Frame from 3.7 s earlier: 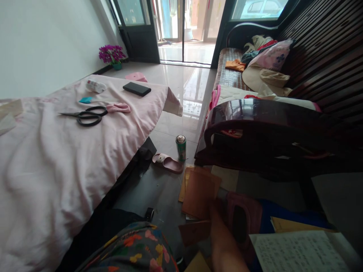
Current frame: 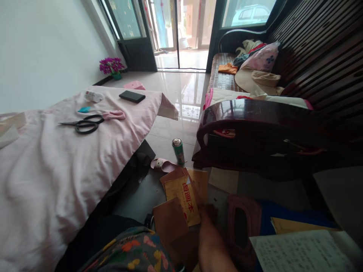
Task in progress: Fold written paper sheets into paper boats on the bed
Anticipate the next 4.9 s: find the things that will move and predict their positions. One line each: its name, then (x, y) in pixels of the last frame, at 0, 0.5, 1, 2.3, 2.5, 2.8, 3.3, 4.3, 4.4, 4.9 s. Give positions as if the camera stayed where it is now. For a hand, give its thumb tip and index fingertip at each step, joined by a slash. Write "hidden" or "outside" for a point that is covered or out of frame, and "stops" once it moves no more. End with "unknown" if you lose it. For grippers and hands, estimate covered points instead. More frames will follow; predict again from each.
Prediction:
tan notebook cover: (199, 187) (199, 187) (123, 189) outside outside outside outside outside outside outside

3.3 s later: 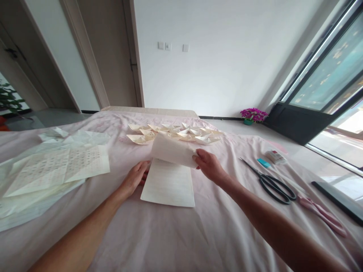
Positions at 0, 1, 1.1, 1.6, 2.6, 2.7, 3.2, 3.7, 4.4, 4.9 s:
tan notebook cover: (173, 151) (178, 138) (180, 135) (189, 127) (194, 173) (194, 173) (192, 176) (194, 178) (197, 177) (198, 174)
stack of handwritten notebook pages: (169, 184) (170, 182) (171, 181) (168, 180) (142, 189) (143, 187) (146, 183) stops
left hand: (150, 164)/(151, 162) (154, 172)/(156, 165) (153, 171)/(156, 167) (155, 171)/(157, 170) (164, 154)/(161, 161) (163, 154)/(161, 161) (164, 152)/(164, 159) (165, 152)/(166, 155) (163, 154)/(162, 157) (159, 150)/(158, 153)
right hand: (195, 158)/(196, 163) (198, 131)/(197, 141) (200, 130)/(200, 139) (216, 120)/(216, 125) (176, 156)/(172, 153) (170, 155)/(168, 155) (167, 154)/(169, 159) (169, 155)/(169, 160) (171, 157)/(174, 162) (170, 158)/(172, 161)

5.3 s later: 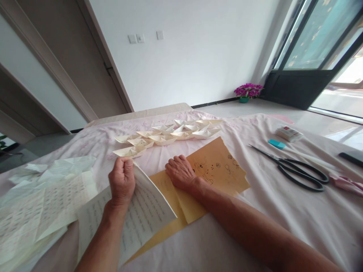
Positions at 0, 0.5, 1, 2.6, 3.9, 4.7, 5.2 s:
tan notebook cover: (196, 185) (194, 178) (202, 148) hidden hidden hidden hidden
stack of handwritten notebook pages: (128, 218) (128, 220) (126, 234) (131, 246) (138, 229) stops
left hand: (132, 161)/(134, 163) (147, 163)/(151, 171) (186, 178)/(191, 170) (176, 190)/(173, 186) (166, 173)/(162, 176) (171, 176)/(167, 181) (168, 174)/(164, 179)
right hand: (167, 169)/(170, 172) (176, 152)/(179, 156) (193, 115)/(193, 120) unknown

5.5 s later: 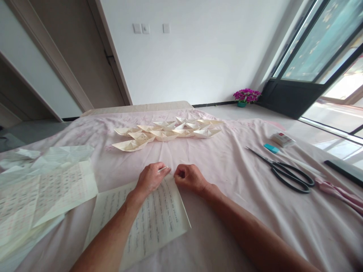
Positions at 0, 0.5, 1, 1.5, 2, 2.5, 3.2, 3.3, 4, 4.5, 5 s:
stack of handwritten notebook pages: (141, 223) (140, 221) (140, 220) (139, 219) (132, 215) (132, 217) (133, 213) (132, 214) (135, 198) stops
left hand: (170, 168)/(165, 174) (169, 167)/(166, 172) (169, 168)/(165, 174) (168, 168)/(165, 171) (159, 165)/(156, 168) (160, 165)/(158, 169) (151, 160)/(150, 167) (149, 160)/(148, 166) (173, 170)/(170, 172) (175, 170)/(171, 174) (175, 170)/(172, 174)
right hand: (179, 177)/(178, 179) (178, 177)/(176, 179) (180, 178)/(177, 180) (179, 177)/(177, 179) (188, 168)/(186, 169) (185, 166)/(183, 168) (171, 193)/(173, 200) (170, 202)/(173, 207) (180, 182)/(178, 184) (183, 178)/(180, 182) (183, 176)/(181, 179)

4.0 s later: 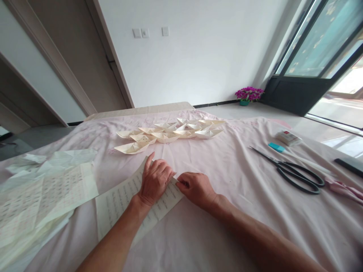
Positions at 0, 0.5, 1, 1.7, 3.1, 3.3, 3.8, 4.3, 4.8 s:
right hand: (181, 183)/(180, 186) (185, 180)/(181, 184) (184, 178)/(183, 181) (184, 179)/(182, 181) (192, 160)/(191, 163) (188, 166)/(187, 170) (186, 171)/(181, 173) (182, 173)/(182, 174) (184, 170)/(181, 173)

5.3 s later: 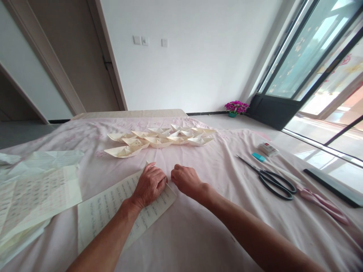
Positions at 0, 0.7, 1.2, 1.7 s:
stack of handwritten notebook pages: (123, 208) (124, 209) (121, 222) (121, 222)
left hand: (164, 178)/(165, 184) (164, 176)/(168, 172) (130, 167)/(135, 163) (92, 199)/(98, 192)
right hand: (175, 177)/(175, 180) (226, 153)/(224, 155) (213, 160)/(210, 156) (135, 230)/(131, 216)

